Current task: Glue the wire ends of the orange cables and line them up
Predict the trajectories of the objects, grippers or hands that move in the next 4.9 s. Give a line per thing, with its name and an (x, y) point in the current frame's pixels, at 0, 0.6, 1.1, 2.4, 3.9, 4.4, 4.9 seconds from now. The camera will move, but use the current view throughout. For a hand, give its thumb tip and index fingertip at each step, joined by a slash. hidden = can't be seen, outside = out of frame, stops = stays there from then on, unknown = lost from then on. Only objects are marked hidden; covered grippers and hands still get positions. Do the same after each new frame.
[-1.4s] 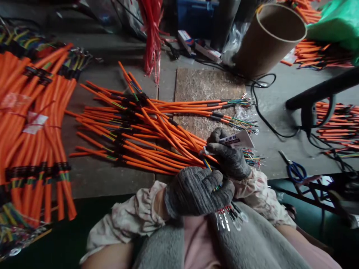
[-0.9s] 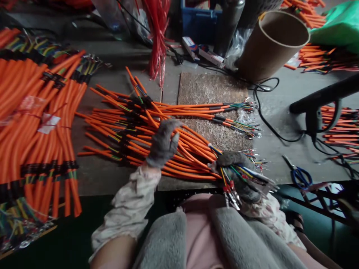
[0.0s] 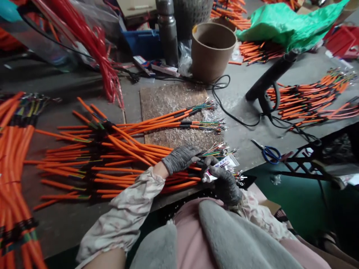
white glue tube: (223, 165) (248, 169) (254, 189) (167, 183) (184, 177) (178, 174) (207, 152)
orange cable with wire ends: hidden (158, 120) (143, 151) (131, 183) (109, 181) (116, 168) (142, 150)
left hand: (197, 154)/(200, 150) (172, 99)/(173, 102) (130, 126)/(142, 117) (151, 182)/(154, 174) (160, 190)/(140, 181) (131, 132)/(148, 134) (197, 200)/(208, 193)
right hand: (213, 167)/(209, 164) (233, 170)/(230, 166) (235, 189)/(230, 181) (156, 191)/(157, 179) (149, 184)/(158, 172) (165, 163)/(163, 167) (184, 157)/(195, 153)

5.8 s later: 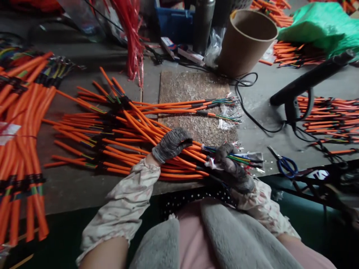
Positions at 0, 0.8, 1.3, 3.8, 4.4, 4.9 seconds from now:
white glue tube: hidden hidden (242, 143) (228, 157) (227, 144) (228, 163)
orange cable with wire ends: (168, 136) (175, 139) hidden hidden hidden hidden
orange cable with wire ends: hidden hidden (182, 108) (166, 121) (168, 134) (170, 124)
left hand: (189, 142)/(189, 138) (206, 150)/(211, 147) (219, 96)/(214, 101) (213, 185)/(221, 180) (219, 206)/(223, 205) (166, 127)/(170, 123)

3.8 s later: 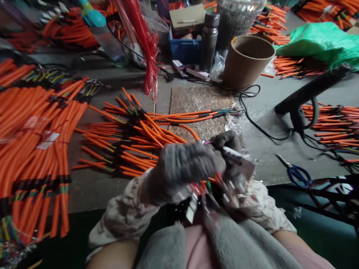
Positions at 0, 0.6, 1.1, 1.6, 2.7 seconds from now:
white glue tube: (233, 158) (233, 148) (234, 165) hidden (246, 143)
orange cable with wire ends: (182, 127) (180, 139) (179, 132) (182, 134) hidden
left hand: (221, 178)/(227, 175) (227, 204)/(231, 205) (176, 134)/(179, 130) (213, 143)/(216, 138) unknown
right hand: (202, 147)/(212, 147) (209, 156)/(217, 154) (237, 159)/(233, 155) unknown

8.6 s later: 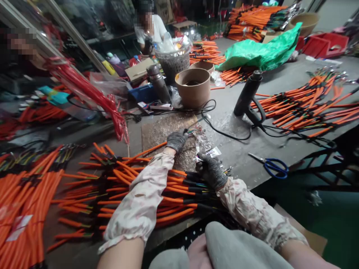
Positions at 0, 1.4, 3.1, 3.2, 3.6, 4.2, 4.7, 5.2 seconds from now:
white glue tube: (210, 154) (174, 176) hidden (183, 171) (185, 170) (194, 181) (201, 165) (205, 160)
orange cable with wire ends: (157, 155) (112, 189) (38, 223) (67, 205) (112, 185) (145, 169) (145, 168) (152, 173)
left hand: (185, 132)/(184, 133) (151, 168)/(154, 165) (134, 191)/(143, 185) (157, 211)/(166, 205) (182, 220)/(188, 217) (170, 165)/(172, 162) (179, 161)/(182, 159) (180, 168)/(183, 171)
right hand: (198, 154)/(203, 156) (162, 172)/(160, 170) unknown

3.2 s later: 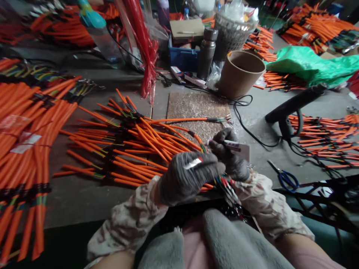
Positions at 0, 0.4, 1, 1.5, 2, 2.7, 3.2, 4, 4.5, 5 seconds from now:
white glue tube: (233, 149) (232, 149) (245, 161) (247, 150) (242, 148) (245, 158) (262, 170) (218, 167) (213, 161) (208, 155)
orange cable with wire ends: (175, 128) (178, 132) (176, 134) (180, 134) (178, 142) hidden hidden hidden hidden hidden
orange cable with wire ends: (169, 120) (169, 120) (169, 120) (169, 120) (169, 120) (165, 137) (170, 145) (173, 139) (167, 134) (157, 136)
left hand: (215, 174)/(225, 171) (223, 191)/(230, 191) (195, 141)/(197, 139) (209, 140)/(211, 139) (203, 147)/(202, 151) (223, 139)/(222, 139) (207, 152)/(209, 147) (199, 140)/(200, 141) (182, 164)/(183, 158) (163, 178)/(152, 152)
right hand: (211, 142)/(218, 143) (209, 153)/(216, 150) (226, 161)/(225, 157) (242, 146)/(238, 144) (235, 142)/(234, 143) (234, 150)/(229, 146) (240, 158)/(235, 162) (205, 157)/(208, 151) unknown

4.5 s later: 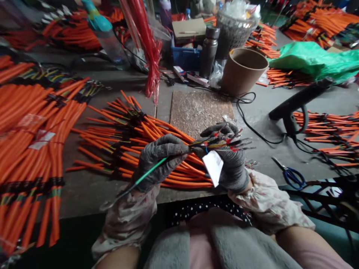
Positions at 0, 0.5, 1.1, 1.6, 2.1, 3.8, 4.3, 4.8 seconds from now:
white glue tube: (217, 153) (211, 147) (201, 165) (190, 163) (225, 144) (236, 149) (278, 143) hidden
orange cable with wire ends: (171, 131) (161, 133) (160, 136) (159, 130) (176, 129) (180, 135) (175, 139) hidden
left hand: (187, 155)/(188, 149) (170, 168)/(159, 143) (168, 164)/(159, 140) (171, 112)/(174, 130) (200, 181)/(211, 172) (209, 144)/(215, 129) (209, 145)/(208, 146) (207, 143)/(206, 145)

